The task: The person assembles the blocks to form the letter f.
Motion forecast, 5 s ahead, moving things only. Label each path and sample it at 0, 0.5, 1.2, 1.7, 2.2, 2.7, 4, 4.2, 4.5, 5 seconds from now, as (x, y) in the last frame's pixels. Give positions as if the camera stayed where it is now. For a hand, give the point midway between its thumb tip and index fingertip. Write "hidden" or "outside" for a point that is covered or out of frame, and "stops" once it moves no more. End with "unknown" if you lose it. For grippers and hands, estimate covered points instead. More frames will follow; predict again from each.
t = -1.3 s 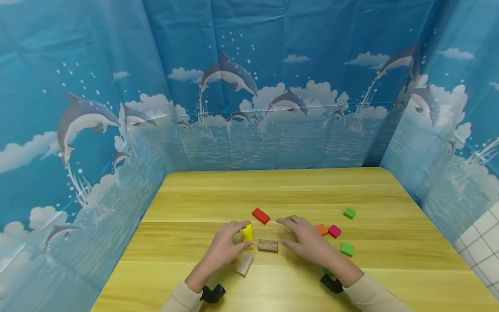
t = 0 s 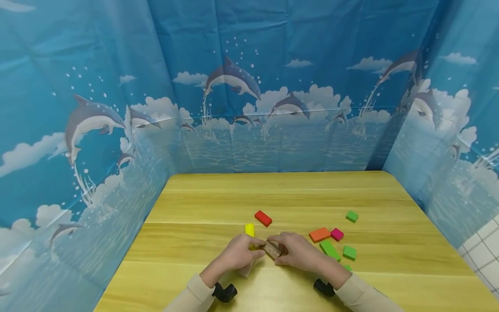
dark brown wooden block: (272, 250) (276, 255) (277, 260) stops
left hand: (274, 248) (279, 250) (284, 260) (284, 263) (283, 260) (275, 244) (258, 234) stops
right hand: (277, 251) (279, 256) (286, 261) (287, 265) stops

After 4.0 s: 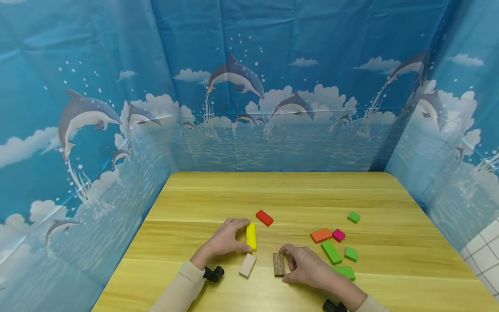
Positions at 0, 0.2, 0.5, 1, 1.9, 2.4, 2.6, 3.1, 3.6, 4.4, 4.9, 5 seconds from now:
long yellow block: (251, 237) (251, 236) (251, 236) (253, 235) (265, 236) (273, 238) stops
left hand: (259, 234) (260, 235) (260, 236) (261, 236) (275, 236) (282, 239) (284, 240) (284, 240) (284, 239) (283, 239) (273, 238) (270, 238)

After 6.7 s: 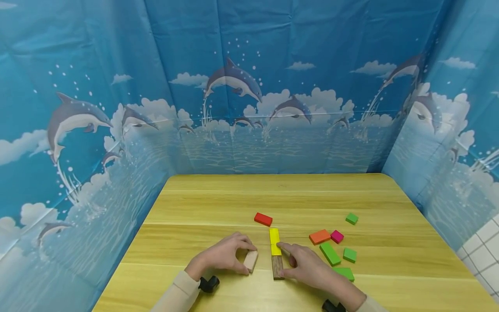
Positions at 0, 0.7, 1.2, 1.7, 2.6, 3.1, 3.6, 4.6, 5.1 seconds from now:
pale beige wooden block: (250, 259) (254, 241) (256, 236) (260, 230) (270, 221) stops
red rectangular block: (264, 219) (264, 219) (264, 219) (264, 219) (268, 211) stops
left hand: (262, 261) (265, 241) (267, 235) (271, 230) (280, 221) (281, 220) (281, 221) (281, 221) (276, 210)

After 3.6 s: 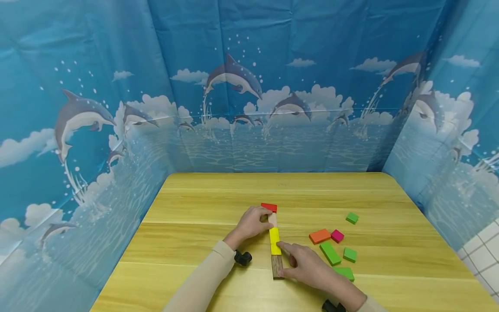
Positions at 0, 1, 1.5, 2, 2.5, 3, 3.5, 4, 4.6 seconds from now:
red rectangular block: (269, 207) (269, 207) (269, 207) (269, 207) (269, 206) (268, 206) (266, 204) (261, 204) (258, 211)
left hand: (281, 219) (281, 219) (276, 208) (275, 206) (276, 207) (275, 207) (274, 204) (269, 204) (265, 212)

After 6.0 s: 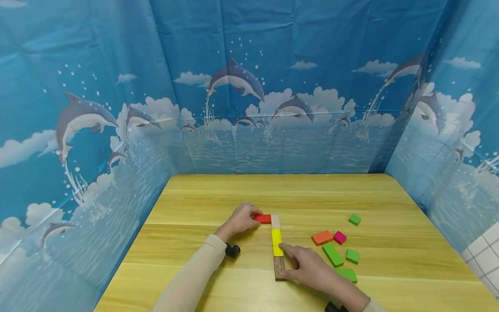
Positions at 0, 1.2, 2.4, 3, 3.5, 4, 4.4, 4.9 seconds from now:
orange rectangular block: (322, 237) (322, 237) (322, 237) (320, 238) (320, 238) (318, 237) (314, 233) (306, 228)
left hand: (270, 220) (278, 227) unknown
right hand: (287, 260) (286, 256) (322, 238) (323, 239) (323, 241) (321, 238) (317, 233) (309, 229)

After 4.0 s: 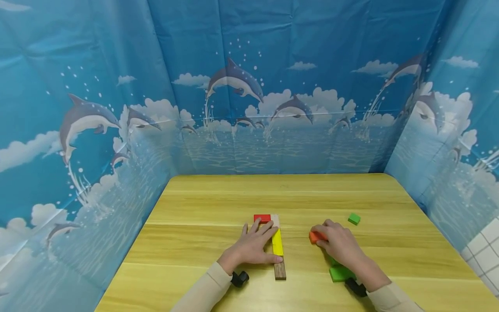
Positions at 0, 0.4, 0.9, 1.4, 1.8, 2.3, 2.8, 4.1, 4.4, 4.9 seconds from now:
orange rectangular block: (317, 237) (314, 233) (306, 228) (298, 225) (294, 223) (289, 220) stops
right hand: (321, 238) (317, 233) (308, 229) (301, 226) (297, 224) (293, 221) (290, 219) (290, 219) (290, 218) (296, 217)

